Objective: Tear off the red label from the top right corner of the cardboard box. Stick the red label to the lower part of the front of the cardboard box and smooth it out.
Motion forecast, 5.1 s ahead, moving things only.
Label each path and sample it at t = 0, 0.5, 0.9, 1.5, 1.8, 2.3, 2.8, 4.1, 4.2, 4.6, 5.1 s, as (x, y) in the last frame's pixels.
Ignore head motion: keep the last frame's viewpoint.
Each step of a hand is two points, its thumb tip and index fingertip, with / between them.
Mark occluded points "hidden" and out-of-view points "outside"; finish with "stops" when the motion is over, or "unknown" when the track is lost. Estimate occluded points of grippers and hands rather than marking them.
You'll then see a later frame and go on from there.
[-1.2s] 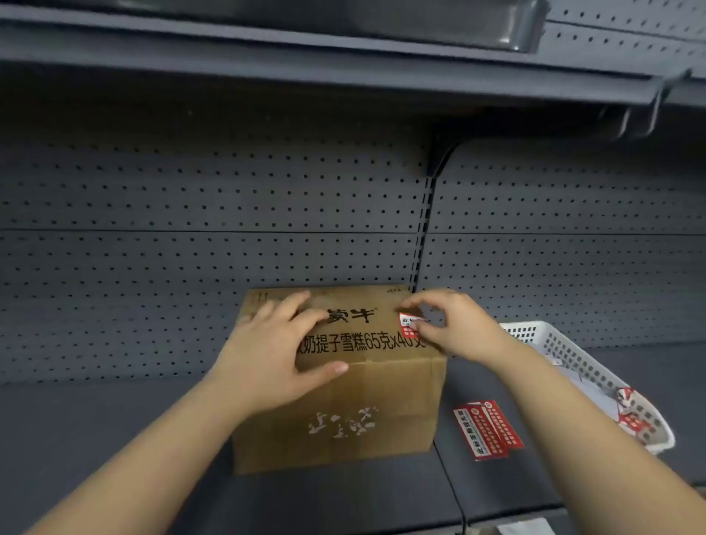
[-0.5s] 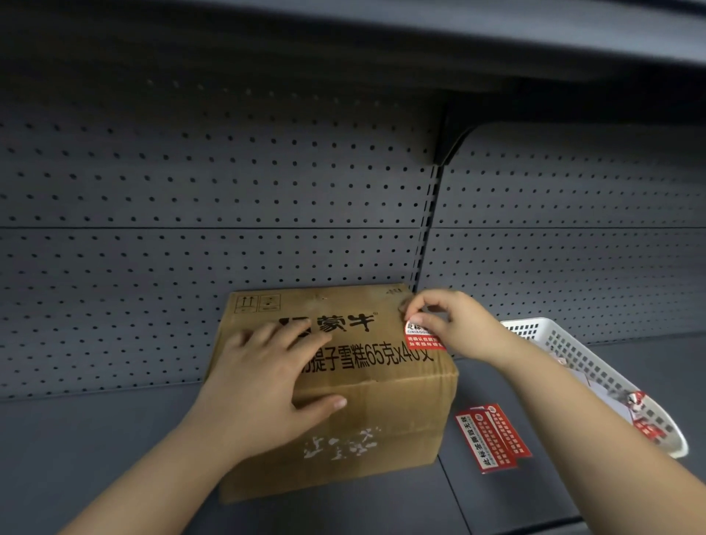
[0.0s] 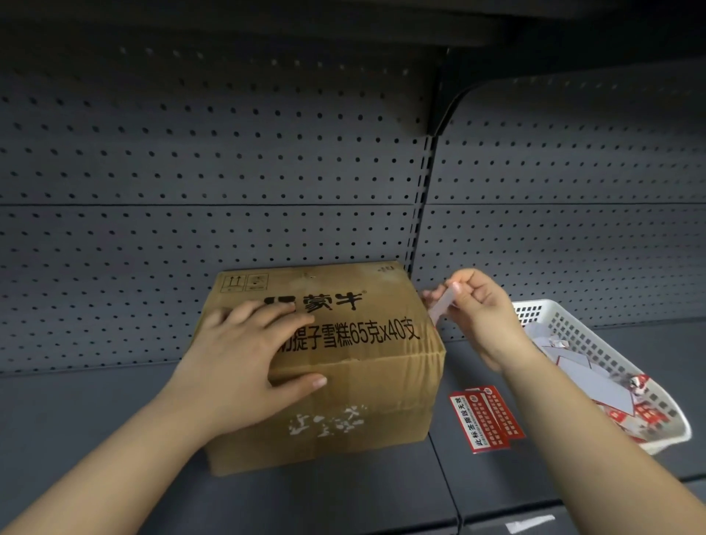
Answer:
red and white sticker label: (442, 306) (475, 329) (357, 485) (337, 467) (345, 435) (345, 441) (334, 438) (325, 435) (326, 432) (327, 418) (327, 418)
left hand: (331, 375)/(317, 311) (331, 376)/(330, 340) (362, 479)/(350, 457) (310, 448)/(311, 471) (306, 434)/(289, 459) (323, 436)/(309, 439) (301, 428)/(298, 436) (260, 431)/(254, 439) (303, 473)/(309, 436) (269, 480)/(271, 416) (274, 505)/(280, 432)
right hand: (448, 281)/(445, 287) (483, 307)/(491, 289) (353, 463)/(338, 438) (355, 445)/(368, 456) (364, 421)/(375, 427) (357, 435)/(362, 437) (355, 417)/(372, 431) (390, 419)/(400, 423) (369, 462)/(364, 419) (399, 451)/(387, 397) (389, 458)/(369, 410)

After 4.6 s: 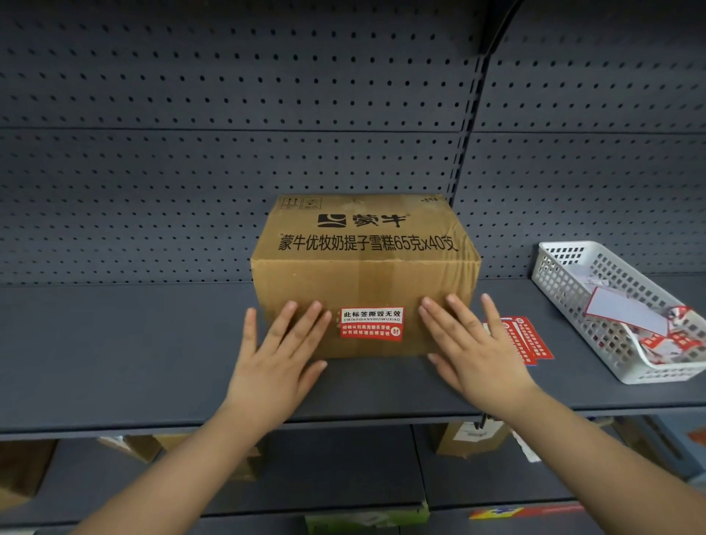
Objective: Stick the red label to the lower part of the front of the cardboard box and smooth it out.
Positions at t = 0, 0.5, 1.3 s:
left hand: (323, 361)/(324, 313) (327, 380)/(331, 328) (324, 387)/(331, 341)
right hand: (433, 351)/(425, 305) (424, 358)/(408, 316) (431, 365)/(412, 327)

